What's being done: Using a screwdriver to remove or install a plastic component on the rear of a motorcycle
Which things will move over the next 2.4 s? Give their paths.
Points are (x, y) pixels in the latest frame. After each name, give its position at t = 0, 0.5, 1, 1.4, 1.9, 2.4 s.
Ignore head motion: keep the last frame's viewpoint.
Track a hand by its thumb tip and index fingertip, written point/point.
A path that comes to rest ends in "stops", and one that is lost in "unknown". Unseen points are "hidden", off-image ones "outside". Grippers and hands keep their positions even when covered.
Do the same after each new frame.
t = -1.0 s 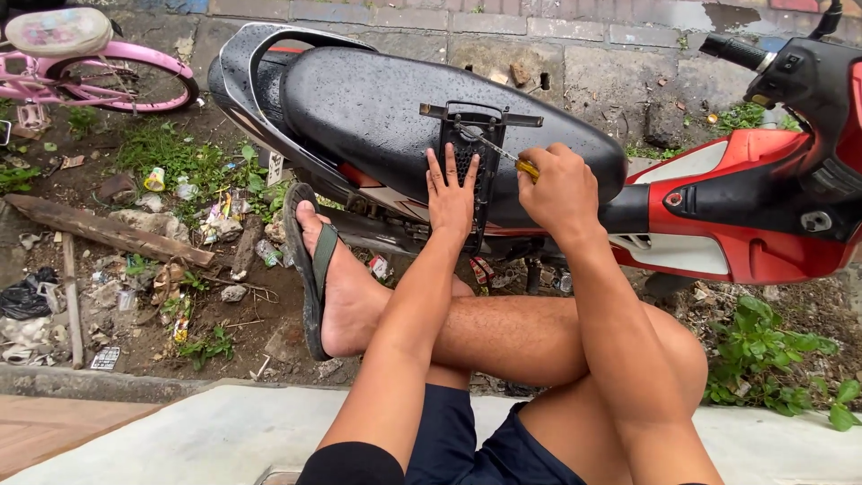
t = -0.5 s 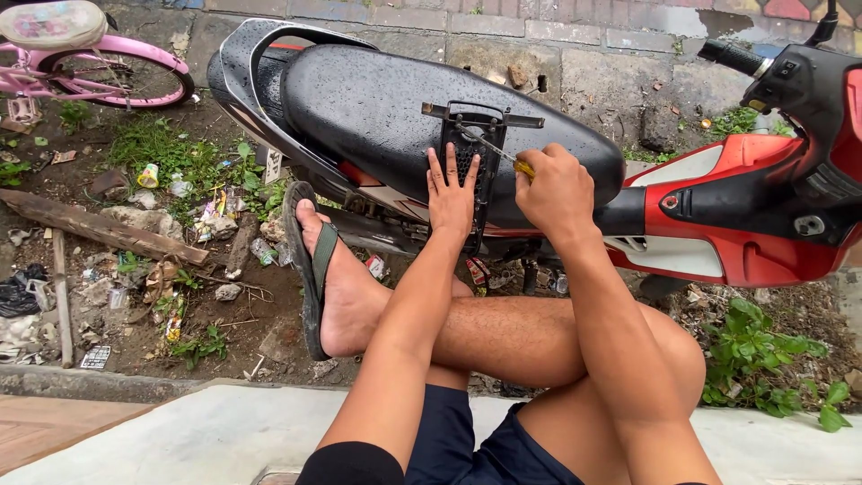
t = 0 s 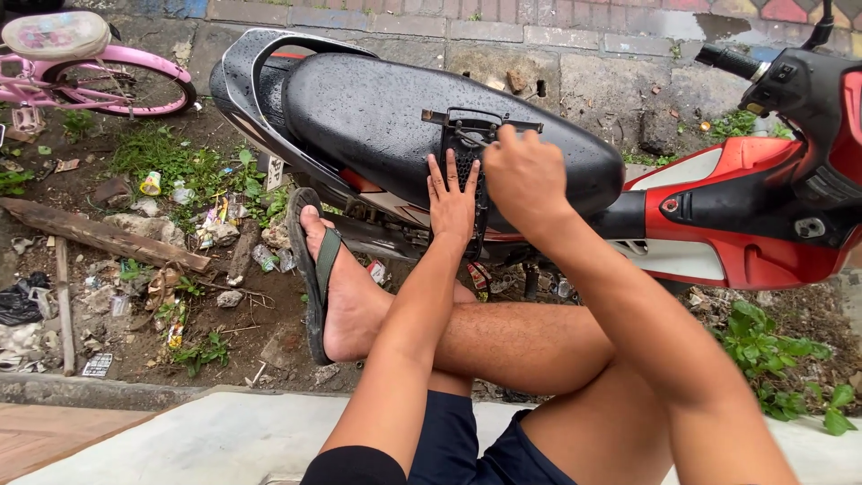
right hand: (500, 159)/(499, 158) (471, 144)/(483, 158) (480, 141)/(487, 152) (490, 147)/(496, 162) (494, 160)/(497, 165) (496, 141)/(498, 155)

